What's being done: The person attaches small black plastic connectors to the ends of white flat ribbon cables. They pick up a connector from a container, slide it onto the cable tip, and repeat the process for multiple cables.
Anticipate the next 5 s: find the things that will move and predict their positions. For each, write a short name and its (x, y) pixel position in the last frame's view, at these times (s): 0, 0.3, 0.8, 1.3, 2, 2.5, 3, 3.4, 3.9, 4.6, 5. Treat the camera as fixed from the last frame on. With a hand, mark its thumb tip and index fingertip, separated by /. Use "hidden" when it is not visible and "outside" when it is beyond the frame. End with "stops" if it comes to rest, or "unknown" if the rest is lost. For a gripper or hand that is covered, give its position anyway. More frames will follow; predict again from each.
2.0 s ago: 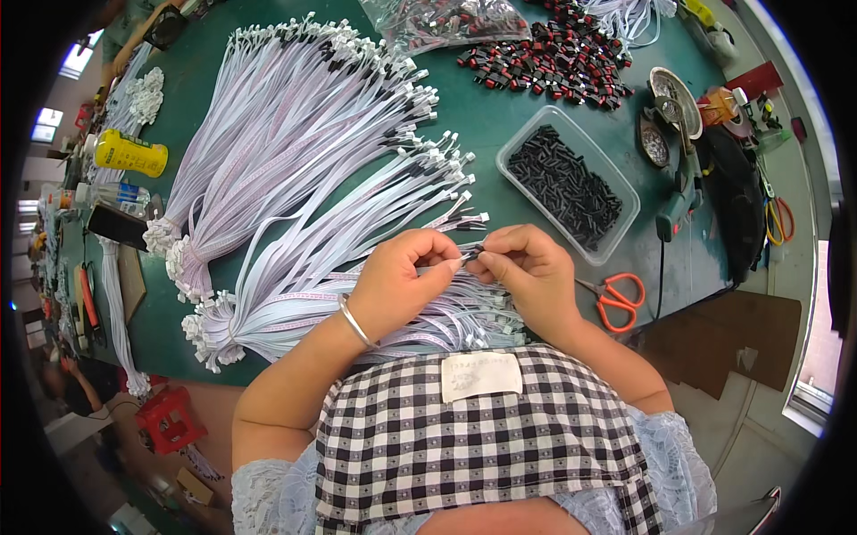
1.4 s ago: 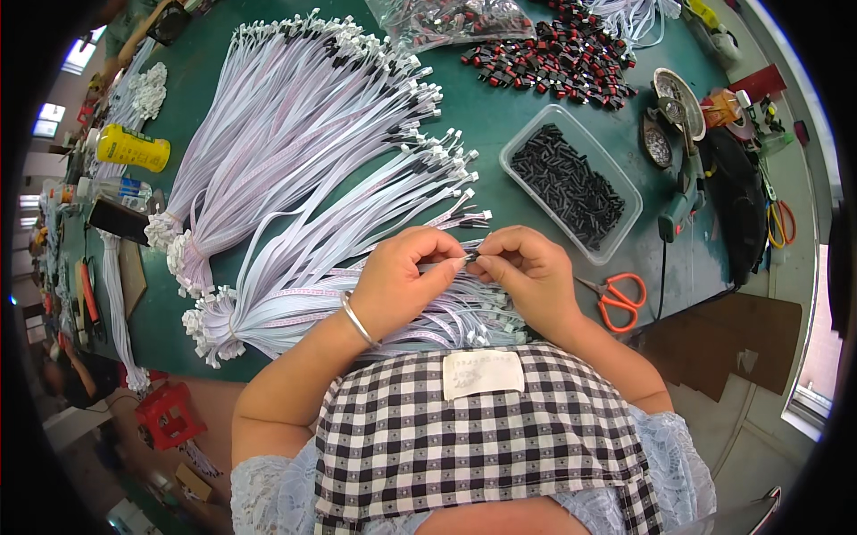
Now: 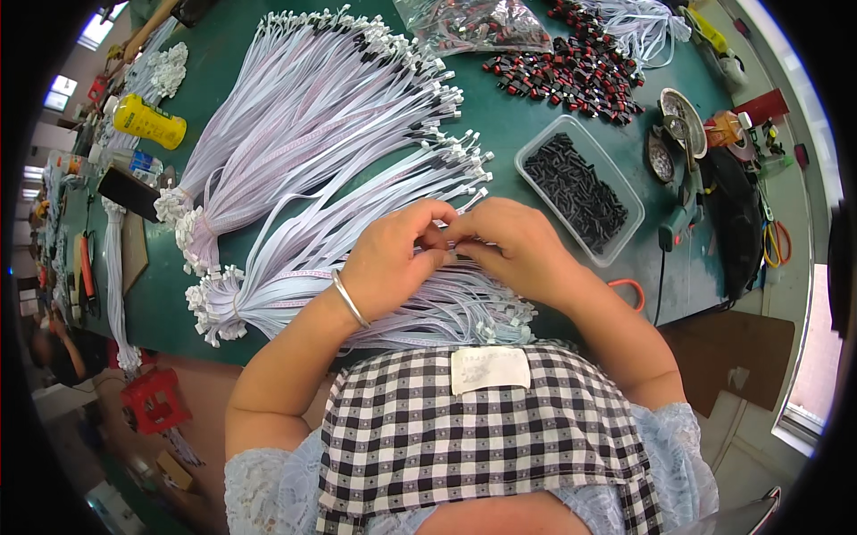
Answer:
white ribbon cable: (447, 245) (440, 205) hidden hidden hidden hidden hidden hidden hidden hidden hidden
white ribbon cable: hidden hidden hidden hidden (484, 238) (472, 225) (474, 226) (476, 228) (478, 230) (465, 190) hidden
left hand: (446, 254)/(449, 225) (435, 205)/(432, 195) (439, 225)/(440, 215) (478, 245)/(479, 235) (484, 247)/(483, 241) (471, 234)/(477, 226) (471, 236)/(476, 227) unknown
right hand: (462, 253)/(455, 234) (505, 238)/(507, 203) (488, 334)/(488, 321) (586, 212)/(585, 202) (600, 198)/(596, 193) (545, 246)/(533, 223) (500, 232)/(498, 218) (497, 233)/(496, 222) (497, 240)/(495, 230) (519, 202)/(519, 168) (575, 209)/(577, 200)

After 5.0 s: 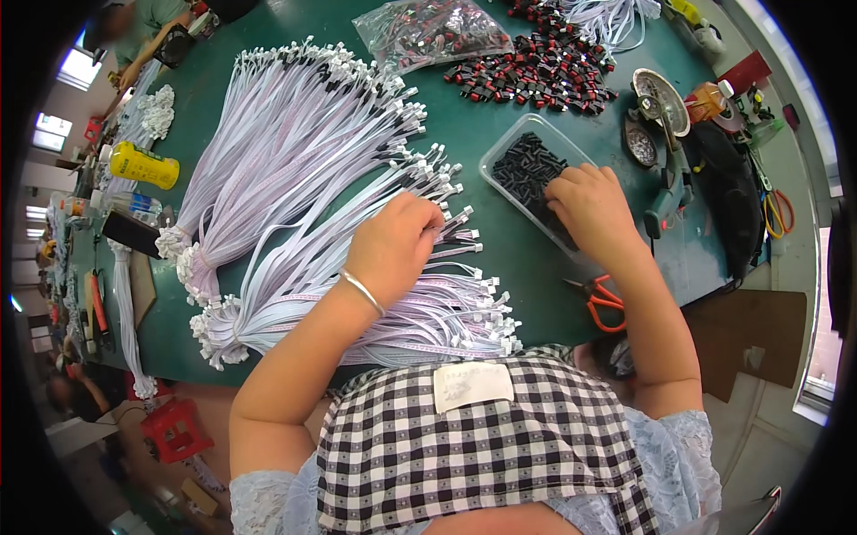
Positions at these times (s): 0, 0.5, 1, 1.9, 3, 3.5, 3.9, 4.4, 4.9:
white ribbon cable: hidden hidden (448, 242) (445, 240) (445, 249) (441, 212) (438, 232) hidden hidden
small black sleeve: hidden hidden hidden (463, 237) (441, 241) hidden hidden hidden hidden
left hand: (432, 230)/(434, 225) (458, 251)/(460, 244) (446, 251)/(450, 241) (442, 246)/(450, 241) (430, 260)/(436, 225) (422, 219)/(427, 206) (426, 239)/(430, 226) (447, 257)/(458, 250) (449, 258)/(453, 250)
right hand: (555, 207)/(556, 198) (558, 204)/(559, 199) (564, 191)/(558, 182) (476, 240)/(474, 230) (451, 252)/(445, 230) (561, 241)/(554, 230) (554, 254)/(554, 247) (553, 252)/(554, 249) (491, 255)/(488, 244)

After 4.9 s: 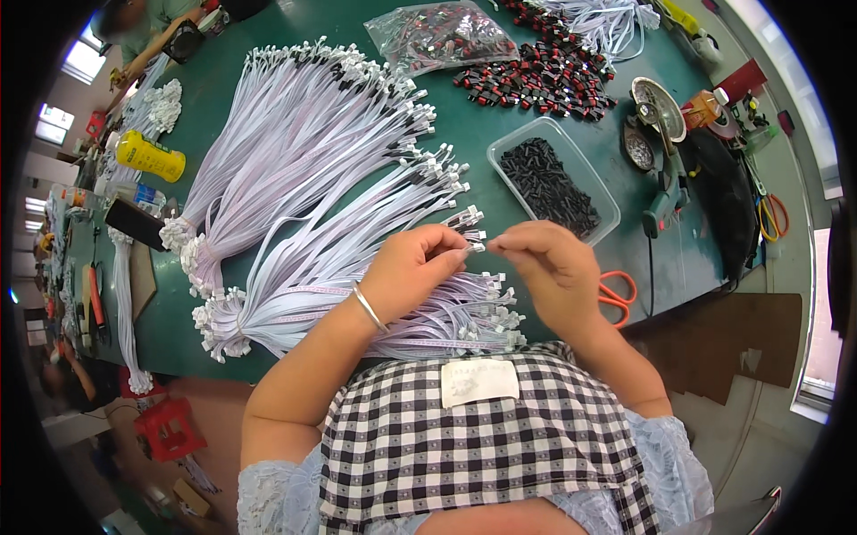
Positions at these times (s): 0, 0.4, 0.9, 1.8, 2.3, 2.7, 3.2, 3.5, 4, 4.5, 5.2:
white ribbon cable: (470, 246) (466, 246) (466, 251) (471, 253) (470, 254) (470, 255) (470, 256) (470, 258) (471, 264) (466, 263) (466, 251)
right hand: (501, 255)/(499, 244) (490, 258)/(489, 247) (484, 251)/(480, 243) (484, 251)/(484, 245) (482, 253)/(483, 248) (485, 249)/(486, 247) (483, 255)/(486, 252) (483, 258)/(486, 254) (484, 262)/(489, 257) (479, 260)/(482, 254) (478, 245)/(482, 239)

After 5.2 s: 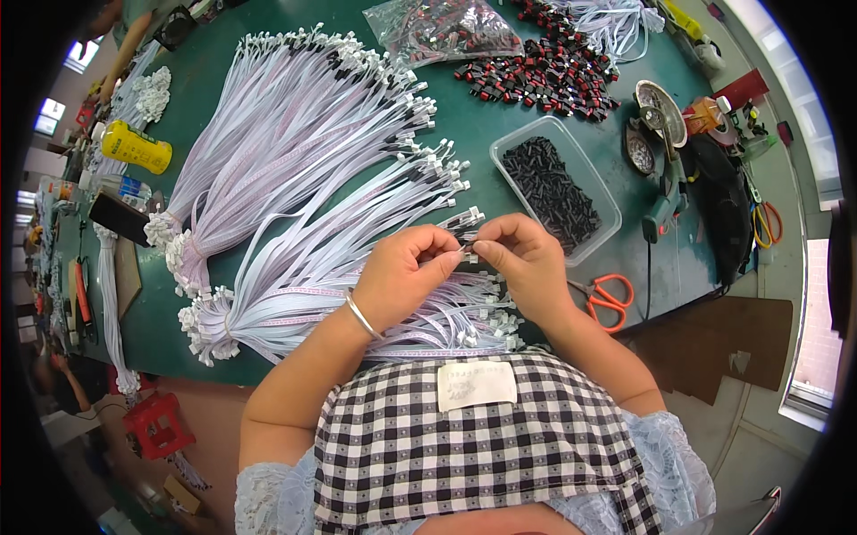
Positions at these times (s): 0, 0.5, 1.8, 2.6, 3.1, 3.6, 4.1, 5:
tied bundle of white ribbon cables: (315, 276) (315, 276) (315, 276) (315, 276) (315, 276) (315, 276) (315, 276) (354, 265)
white ribbon cable: (463, 250) (463, 248) (459, 249) (452, 248) (452, 245) (466, 250) (448, 221) hidden
left hand: (457, 258)/(455, 253) (456, 255)/(455, 247) (456, 260)/(451, 248) (456, 255)/(452, 244) (438, 256)/(449, 229) (460, 257)/(467, 231) (440, 231)/(437, 220) (309, 274)/(279, 231)
right hand: (477, 244)/(480, 238) (477, 247)/(481, 240) (478, 245)/(472, 236) (479, 247)/(473, 236) (475, 245)/(471, 236) (480, 259)/(476, 247) (461, 219)/(462, 209) (460, 204)/(455, 193)

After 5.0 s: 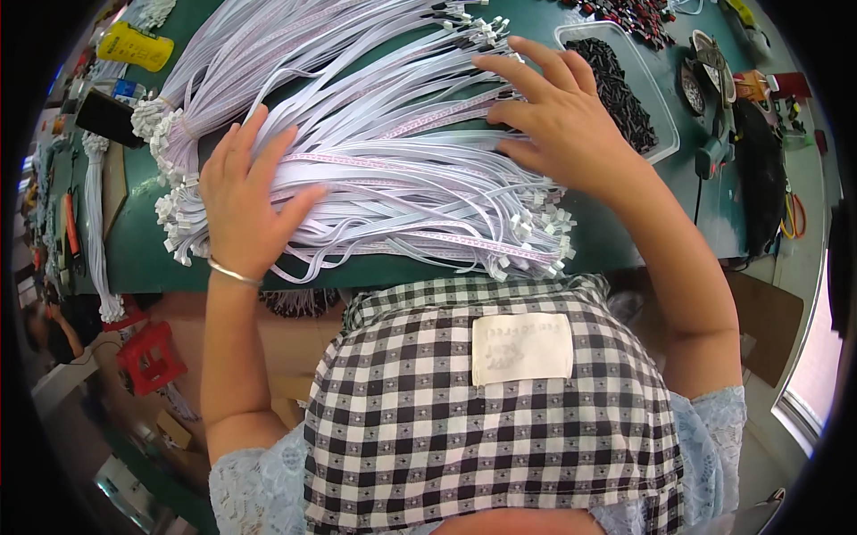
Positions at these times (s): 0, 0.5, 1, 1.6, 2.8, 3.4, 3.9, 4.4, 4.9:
clear plastic tub of black sleeves: (620, 91) (635, 70) (640, 112) stops
tied bundle of white ribbon cables: (375, 181) (378, 140) (378, 146) (330, 157) stops
left hand: (318, 189)/(292, 132) (321, 125)/(296, 88) (365, 192)/(339, 163) (480, 101)/(480, 97) (500, 180)/(500, 170) (504, 190)/(503, 186) (502, 186)/(501, 185) stops
right hand: (508, 133)/(506, 119) (497, 65)/(499, 61) (469, 258)/(471, 204) (598, 130)/(589, 116) (561, 250)/(559, 237) (551, 184)/(554, 171) (554, 173)/(555, 161) (551, 174)/(553, 161) (536, 185)/(540, 174)

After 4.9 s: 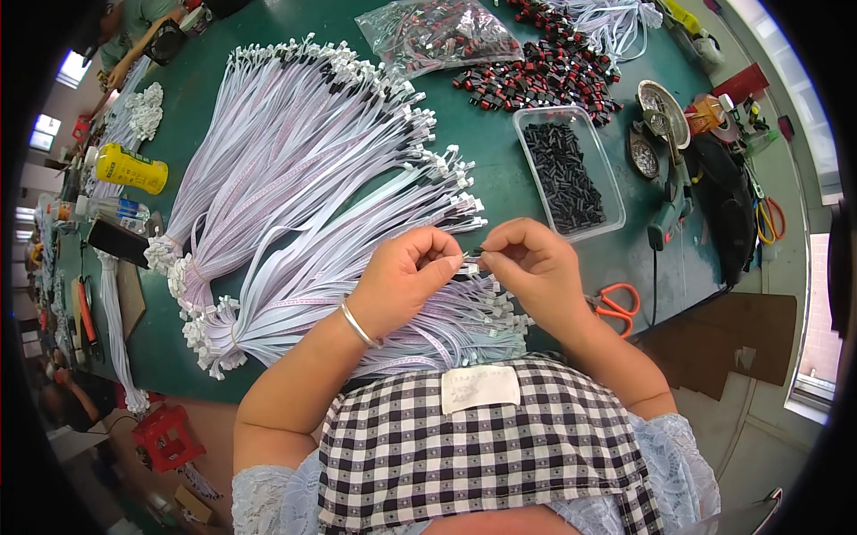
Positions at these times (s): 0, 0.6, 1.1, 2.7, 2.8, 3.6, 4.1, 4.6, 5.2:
white ribbon cable: (466, 263) (466, 264) (468, 266) (445, 242) (419, 204) hidden hidden hidden hidden
small black sleeve: (477, 251) (474, 255) (476, 256) (454, 239) hidden hidden hidden hidden hidden
left hand: (455, 263)/(456, 260) (455, 265)/(456, 260) (457, 269)/(458, 261) (436, 256)/(438, 231) (408, 203)/(404, 191) (442, 242)/(446, 236) (464, 261)/(463, 255) (463, 257)/(461, 248) (462, 256)/(460, 247)
right hand: (484, 259)/(487, 249) (481, 261)/(486, 252) (487, 262)/(487, 251) (474, 241)/(469, 227) (518, 183)/(513, 162) (566, 182)/(568, 180) (562, 187)/(562, 177) (563, 181)/(570, 175) (549, 367)/(538, 370)

